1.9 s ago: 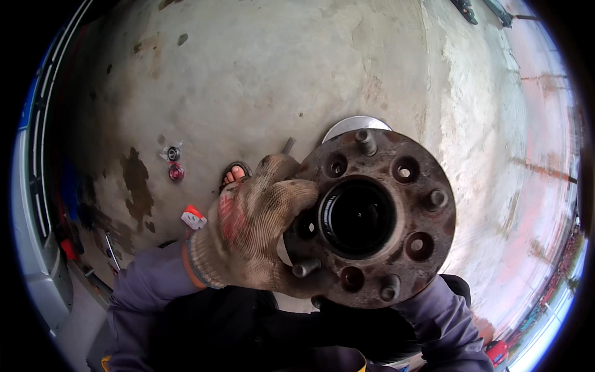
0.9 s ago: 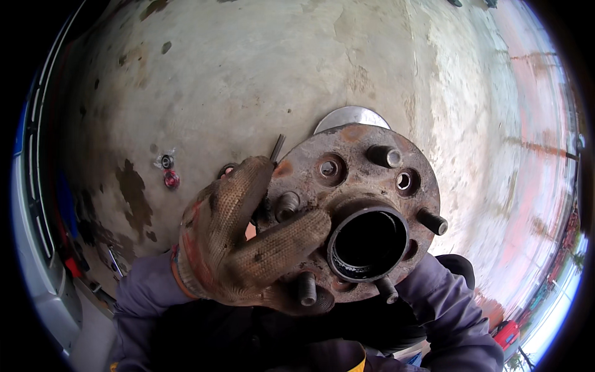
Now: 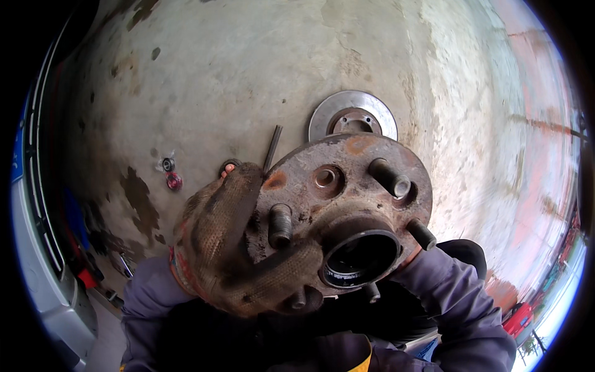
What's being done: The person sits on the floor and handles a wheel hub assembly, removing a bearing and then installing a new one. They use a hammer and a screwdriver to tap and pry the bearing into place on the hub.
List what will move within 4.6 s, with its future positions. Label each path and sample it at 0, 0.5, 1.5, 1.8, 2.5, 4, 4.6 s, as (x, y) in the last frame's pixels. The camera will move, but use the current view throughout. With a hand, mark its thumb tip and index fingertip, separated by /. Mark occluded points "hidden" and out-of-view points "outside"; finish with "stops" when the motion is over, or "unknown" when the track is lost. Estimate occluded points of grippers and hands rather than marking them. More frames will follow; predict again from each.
rusty wheel hub with studs: (344, 221) (341, 220) (250, 139) (254, 156) (273, 166) (307, 193) (303, 199)
left hand: (313, 282)/(318, 236) (300, 291)/(303, 232) (214, 148)/(271, 146) (220, 179)/(249, 153) (250, 192)/(265, 158) (272, 213)/(249, 147) (264, 219)/(249, 156)
right hand: (332, 264)/(306, 217) (321, 252)/(302, 201) (348, 182)/(339, 153) (317, 197)/(317, 142) (329, 210)/(332, 159) (322, 230)/(311, 188) (320, 239)/(311, 192)

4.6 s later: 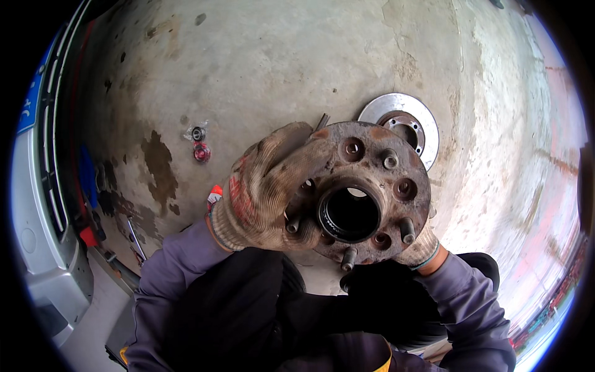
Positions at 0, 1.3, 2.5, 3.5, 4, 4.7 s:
rusty wheel hub with studs: (358, 195) (359, 195) (363, 197) (313, 112) (290, 88) (297, 86)
left hand: (316, 210)/(328, 141) (326, 206)/(343, 138) (335, 219)/(344, 144) (290, 86)/(289, 106) (275, 75)/(278, 94) (295, 101)/(283, 54)
right hand: (360, 238)/(357, 188) (372, 246)/(356, 183) (383, 237)/(362, 181) (321, 92)/(310, 119) (296, 63)/(289, 89) (405, 227)/(400, 214)

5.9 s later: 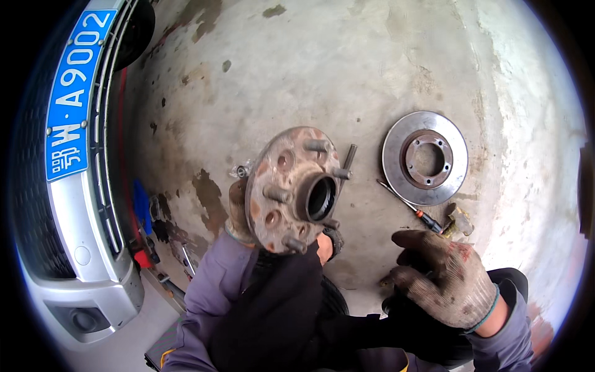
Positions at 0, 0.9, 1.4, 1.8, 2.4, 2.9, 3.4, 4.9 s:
rusty wheel hub with studs: (296, 191) (287, 129) (205, 165) (168, 181) (96, 261) outside outside outside
left hand: (266, 173)/(298, 153) (296, 141)/(271, 110) (213, 178)/(196, 155) (164, 196)/(157, 192) (216, 66)/(196, 146) outside outside outside
right hand: (398, 279)/(404, 241) (406, 253)/(402, 228) (462, 315)/(460, 280) unknown

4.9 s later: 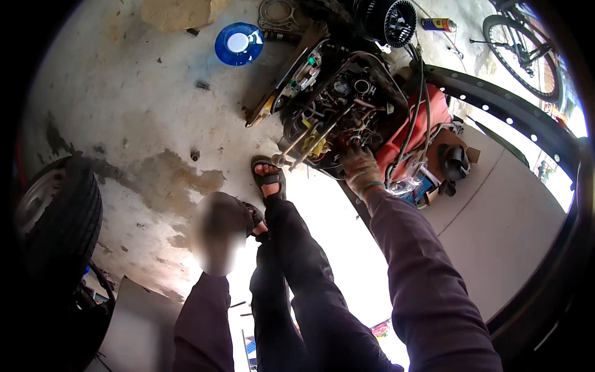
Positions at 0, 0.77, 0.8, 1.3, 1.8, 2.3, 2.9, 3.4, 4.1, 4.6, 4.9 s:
rusty wheel hub with studs: (228, 219) (231, 215) (229, 218) (225, 222) (241, 201) (256, 187) (250, 186) (256, 182) (258, 181) (254, 240) (237, 271)
steel bearing outer ring: hidden hidden hidden hidden hidden hidden hidden hidden hidden (416, 156) (432, 149)
left hand: (231, 220)/(224, 216) (237, 225)/(216, 221) (237, 225)/(217, 222) (229, 229)/(206, 222) (236, 204)/(228, 201) (256, 196)/(240, 195) (251, 189)/(233, 191) (256, 187)/(240, 186) (263, 189)/(241, 186) (260, 252)/(233, 246) (250, 284)/(221, 275)
right hand: (348, 163)/(341, 152) (338, 147)/(343, 141) (333, 146)/(340, 138) (384, 92)/(386, 84) (320, 170)/(315, 156) (346, 160)/(347, 154) (385, 101)/(383, 94) (396, 109)/(403, 104) (368, 149)/(373, 149) (422, 150)/(425, 139) (429, 172)/(421, 162)

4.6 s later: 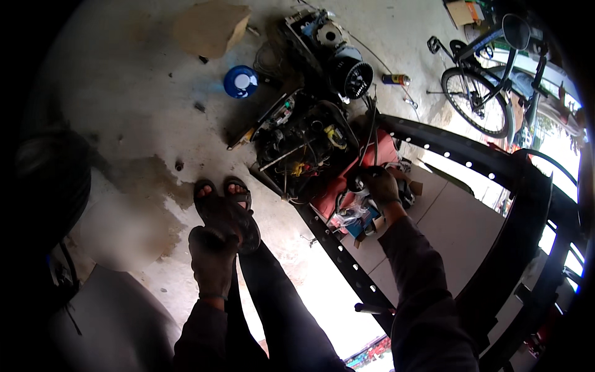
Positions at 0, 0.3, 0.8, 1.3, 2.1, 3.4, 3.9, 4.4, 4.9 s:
rusty wheel hub with studs: (228, 228) (213, 248) (237, 326) outside outside outside outside outside outside
steel bearing outer ring: (358, 181) (368, 172) (511, 252) outside outside outside outside outside outside
left hand: (232, 237)/(209, 232) (223, 258)/(198, 254) (203, 342)/(214, 290) unknown
right hand: (362, 176)/(366, 169) (365, 189)/(359, 181) (520, 289)/(499, 214) unknown

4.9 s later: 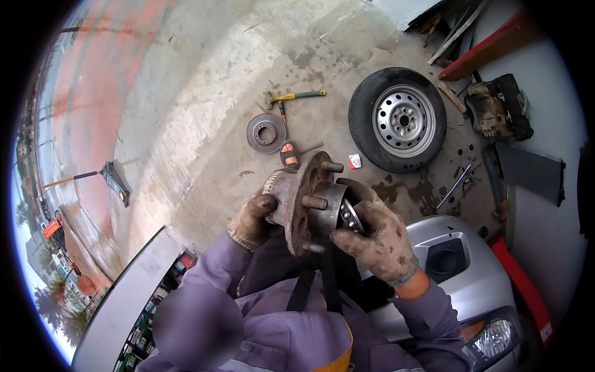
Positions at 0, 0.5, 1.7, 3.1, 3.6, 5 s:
rusty wheel hub with studs: (302, 203) (279, 194) (212, 307) (219, 317) (234, 334) (238, 236)
steel bearing outer ring: (332, 209) (304, 201) (204, 304) (211, 315) (231, 336) (225, 257)
ball bearing cage ring: (351, 216) (367, 188) hidden hidden hidden hidden
left hand: (270, 194)/(293, 179) (251, 179)/(288, 165) (216, 312)/(205, 301) (230, 323)/(225, 314) (241, 338)/(243, 331) (207, 221)/(244, 208)
right hand: (338, 238)/(339, 213) (353, 199)/(356, 179) (187, 283)/(185, 280) (212, 309)/(215, 304) (218, 343)/(239, 348) (232, 275)/(222, 231)

